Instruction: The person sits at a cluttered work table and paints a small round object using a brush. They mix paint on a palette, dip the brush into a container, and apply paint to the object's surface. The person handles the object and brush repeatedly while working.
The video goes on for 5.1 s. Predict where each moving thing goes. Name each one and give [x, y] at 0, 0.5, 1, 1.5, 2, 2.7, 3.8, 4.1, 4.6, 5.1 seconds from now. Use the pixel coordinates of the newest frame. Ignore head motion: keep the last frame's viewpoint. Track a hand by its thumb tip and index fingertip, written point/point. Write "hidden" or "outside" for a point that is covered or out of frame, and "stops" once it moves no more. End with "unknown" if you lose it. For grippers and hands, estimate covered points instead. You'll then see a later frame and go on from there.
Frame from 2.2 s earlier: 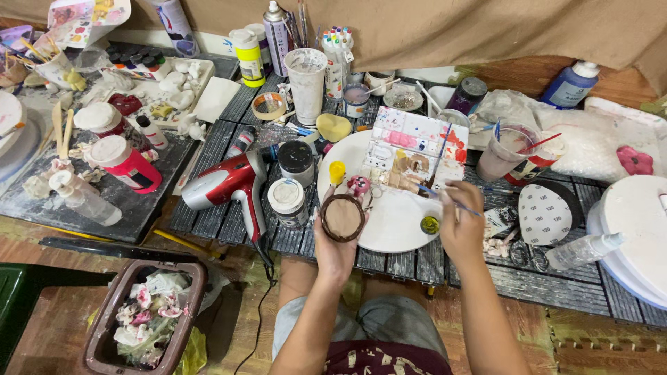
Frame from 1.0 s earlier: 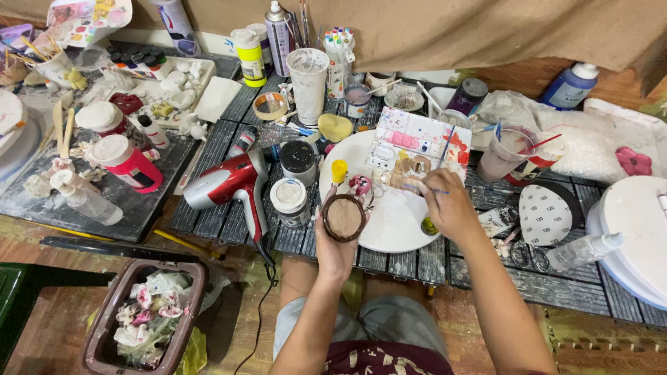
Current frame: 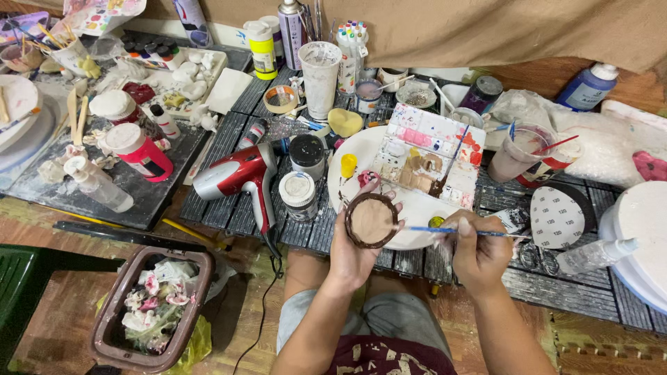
blue-handled paintbrush: [461, 231] [442, 237] [445, 244] [446, 238] [420, 270] [418, 280] [425, 261] [426, 270] [410, 274] [440, 267]
right hand: [460, 224]/[457, 228] [449, 234]/[451, 238] [448, 238]/[450, 244] [444, 233]/[447, 236] [419, 274]/[423, 268] [410, 275]/[421, 269] [409, 270]/[423, 259] [409, 269]/[416, 259] [396, 275]/[415, 269] [424, 266]/[429, 259]

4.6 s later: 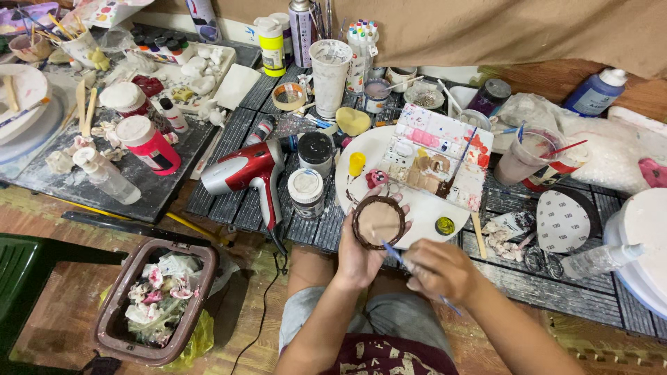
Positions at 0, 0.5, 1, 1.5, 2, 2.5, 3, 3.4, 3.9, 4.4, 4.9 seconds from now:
blue-handled paintbrush: [417, 273] [448, 267] [429, 275] [431, 267] [460, 243] [447, 252] [460, 231] [445, 259] [434, 263] [440, 267] [442, 267]
right hand: [403, 274]/[422, 268] [431, 265]/[437, 258] [418, 275]/[434, 273] [421, 263]/[437, 265] [469, 240]/[465, 247] [453, 250]/[446, 248] [462, 221]/[454, 227] [440, 253]/[444, 257] [422, 262]/[430, 260] [432, 260]/[442, 265] [435, 267]/[441, 260]

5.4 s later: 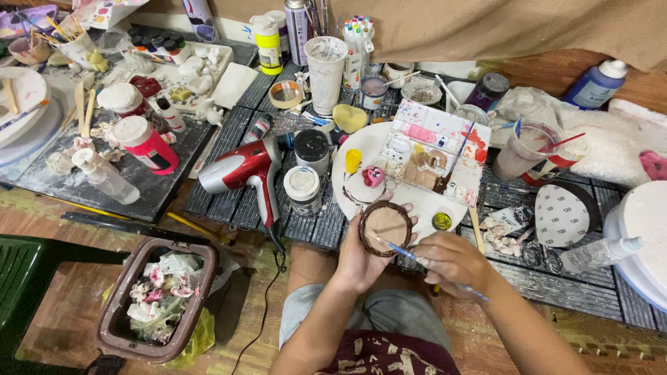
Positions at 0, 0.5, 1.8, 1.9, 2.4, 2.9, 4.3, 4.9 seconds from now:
blue-handled paintbrush: [431, 268] [436, 257] [435, 251] [434, 255] [436, 252] [433, 257] [439, 234] [456, 251]
right hand: [420, 275]/[427, 260] [424, 259]/[435, 250] [428, 249]/[437, 244] [425, 256]/[434, 250] [431, 250]/[441, 248] [432, 254]/[441, 256] [465, 232]/[458, 234] [471, 248]/[460, 247]

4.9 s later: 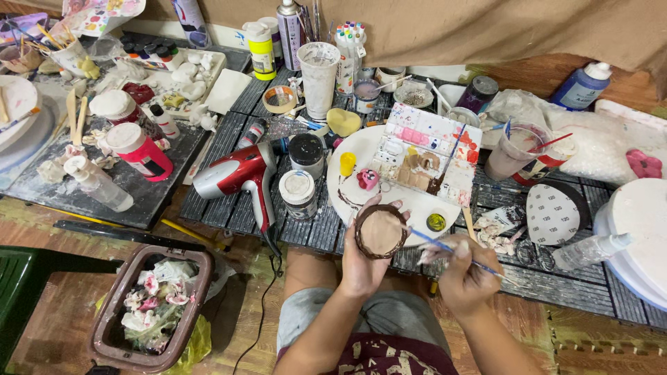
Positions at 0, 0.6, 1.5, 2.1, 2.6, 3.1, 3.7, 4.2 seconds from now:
blue-handled paintbrush: [449, 250] [430, 251] [431, 263] [442, 270] [438, 274] [445, 271] [436, 270] [482, 241]
left hand: [353, 216]/[381, 195] [353, 217]/[379, 195] [356, 214]/[382, 195] [357, 215]/[387, 196] [355, 216]/[385, 196] [357, 217]/[385, 197] [353, 219]/[380, 197] [348, 196]/[399, 187]
right hand: [464, 246]/[453, 246] [448, 252]/[440, 251] [419, 276]/[429, 267] [431, 268]/[445, 264] [432, 266]/[450, 273] [435, 262]/[451, 266] [431, 264]/[447, 273] [523, 240]/[510, 241]

